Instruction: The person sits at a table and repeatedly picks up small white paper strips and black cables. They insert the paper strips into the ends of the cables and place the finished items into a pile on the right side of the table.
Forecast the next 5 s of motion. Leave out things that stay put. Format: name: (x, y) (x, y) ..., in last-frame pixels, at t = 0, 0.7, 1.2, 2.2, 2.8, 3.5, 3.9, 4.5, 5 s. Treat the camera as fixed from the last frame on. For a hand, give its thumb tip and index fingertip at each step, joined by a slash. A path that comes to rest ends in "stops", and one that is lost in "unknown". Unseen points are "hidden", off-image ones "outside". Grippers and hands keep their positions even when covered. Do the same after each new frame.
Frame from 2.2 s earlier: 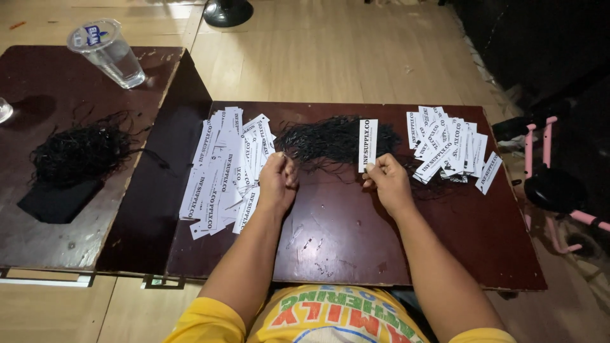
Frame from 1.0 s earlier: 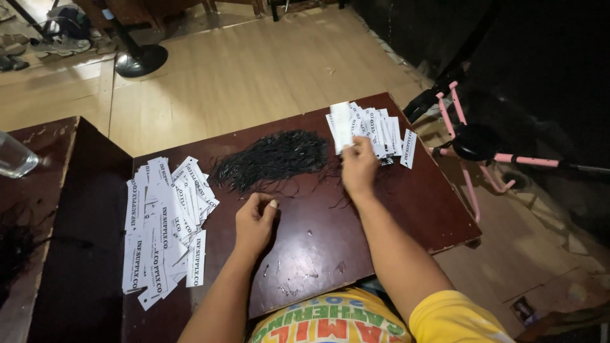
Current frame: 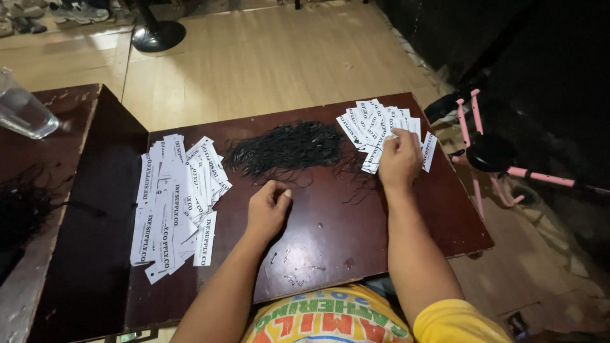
thin black cord: hidden hidden hidden (303, 171) (301, 173) (304, 173) (310, 174) (317, 162) (299, 174)
left hand: (287, 194)/(287, 190) (287, 193)/(287, 190) (284, 190)/(285, 181) (294, 198)/(290, 184) (294, 198)/(289, 184) (310, 190)/(301, 157) (321, 183)/(316, 158) (286, 167)/(286, 165) (279, 186)/(276, 182)
right hand: (392, 140)/(392, 132) (363, 153)/(364, 142) (322, 179)/(316, 175) (307, 171)/(309, 171) (305, 168)/(312, 171) (307, 174)/(304, 172) (312, 172)/(313, 169) (350, 148)/(351, 142) (322, 168)/(321, 168)

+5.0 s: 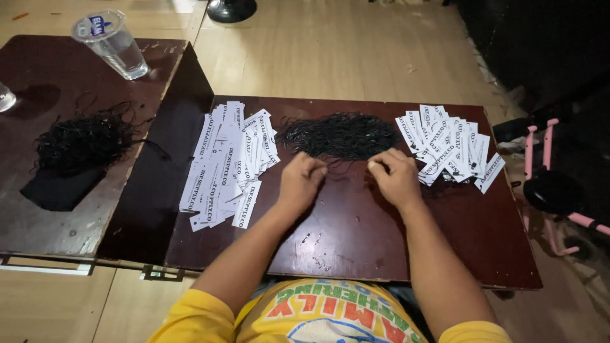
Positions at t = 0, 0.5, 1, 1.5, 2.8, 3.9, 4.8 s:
white printed paper tag: hidden hidden hidden hidden (199, 164) (331, 169) (329, 197)
thin black cord: (347, 166) (332, 189) (330, 189) (331, 190) (328, 196) (333, 179) (331, 203)
left hand: (324, 172)/(322, 168) (334, 192)/(334, 181) (330, 188)/(332, 175) (331, 185)/(332, 172) (218, 156)/(216, 159) (329, 173)/(333, 165) (337, 186)/(342, 173)
right hand: (371, 165)/(370, 164) (338, 186)/(333, 175) (334, 192)/(333, 191) (334, 191)/(336, 188) (329, 189)/(328, 190) (340, 173)/(338, 174) (346, 176)/(345, 179)

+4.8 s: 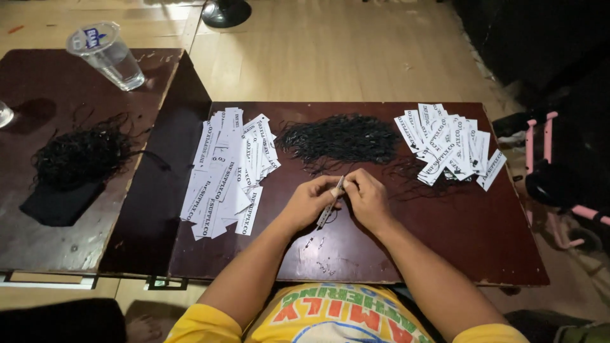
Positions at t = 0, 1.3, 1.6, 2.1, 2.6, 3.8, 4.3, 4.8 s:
white printed paper tag: (331, 202) (325, 206) (322, 210) (342, 166) (381, 137) (496, 142) (476, 150) (477, 152)
thin black cord: (334, 208) (327, 212) (326, 213) (332, 191) (333, 170) (465, 187) (454, 191) hidden
left hand: (338, 191)/(343, 177) (332, 188)/(334, 189) (333, 185)/(334, 192) (313, 172)/(314, 174) (287, 158)/(284, 164) (320, 183)/(324, 179) (321, 184)/(324, 181) (326, 184)/(329, 178)
right hand: (347, 180)/(346, 184) (339, 192)/(338, 192) (338, 192)/(330, 185) (351, 180)/(351, 178) (380, 159)/(379, 161) (491, 167)/(498, 159) (474, 167)/(479, 165) (389, 173)/(387, 171)

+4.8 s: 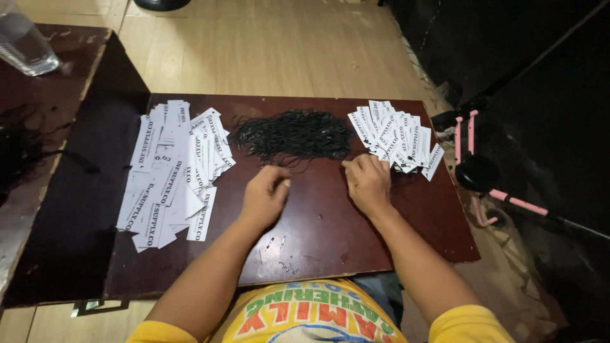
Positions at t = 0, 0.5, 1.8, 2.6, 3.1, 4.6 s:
thin black cord: hidden hidden (330, 160) (330, 160) (335, 155) (300, 194)
left hand: (286, 181)/(289, 175) (305, 183)/(300, 168) (310, 193)/(306, 173) (313, 190)/(316, 166) (320, 149)/(316, 147) (299, 194)/(297, 182)
right hand: (347, 168)/(345, 166) (336, 163)/(338, 159) (337, 165)/(337, 158) (342, 160)/(341, 156) (350, 159)/(349, 153) (303, 197)/(302, 193)

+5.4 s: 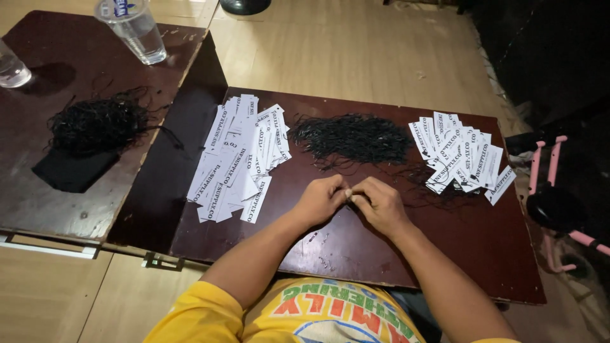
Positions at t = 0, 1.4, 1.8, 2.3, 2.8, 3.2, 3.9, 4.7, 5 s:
white printed paper tag: hidden hidden (236, 156) (338, 164) (347, 195) (351, 198) (351, 211) stops
thin black cord: (348, 193) (354, 197) (352, 193) (359, 185) (361, 186) (357, 187) (354, 191) stops
left hand: (349, 193)/(347, 191) (239, 163)/(223, 158) (238, 152)/(238, 153) (333, 172)/(341, 156) (355, 189)/(361, 174) (354, 186)/(360, 179) (351, 185)/(354, 186) (349, 185)/(348, 187) (348, 182)/(348, 186)
right hand: (351, 194)/(351, 192) (350, 193)/(351, 193) (349, 192)/(349, 193) (359, 182)/(358, 184) (364, 180)/(364, 181) (362, 183)/(362, 184) (363, 191)/(360, 194) (363, 192)/(357, 184) (359, 192)/(356, 184)

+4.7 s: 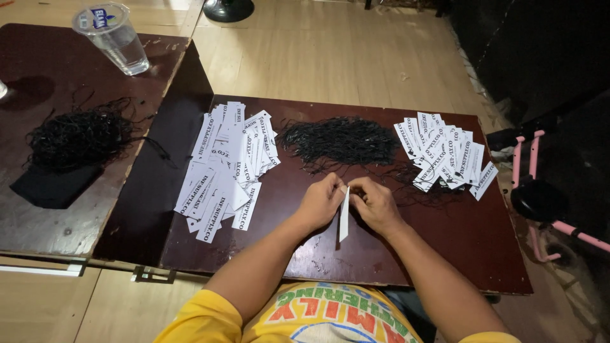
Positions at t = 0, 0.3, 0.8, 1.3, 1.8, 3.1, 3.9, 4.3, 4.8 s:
white printed paper tag: (344, 214) (341, 214) (344, 186) (397, 151) (411, 148) (448, 151) stops
thin black cord: (346, 192) (345, 193) (332, 189) (339, 168) (359, 180) hidden hidden hidden hidden
thin black cord: hidden hidden hidden hidden hidden hidden (378, 169) (384, 164) (366, 158)
left hand: (342, 188)/(341, 190) (340, 185)/(340, 189) (322, 173)/(324, 172) (295, 154)/(292, 157) (336, 178)/(336, 176) (330, 181)/(334, 178) (350, 186)/(350, 179) (376, 161)/(371, 161) (329, 141)/(323, 140)
right hand: (355, 194)/(350, 187) (351, 195)/(348, 187) (349, 190)/(351, 193) (383, 168)/(379, 173) (395, 164)/(390, 172) (384, 172)/(383, 168) (382, 172)/(387, 172) (392, 169)/(396, 169) (410, 165)/(411, 168)

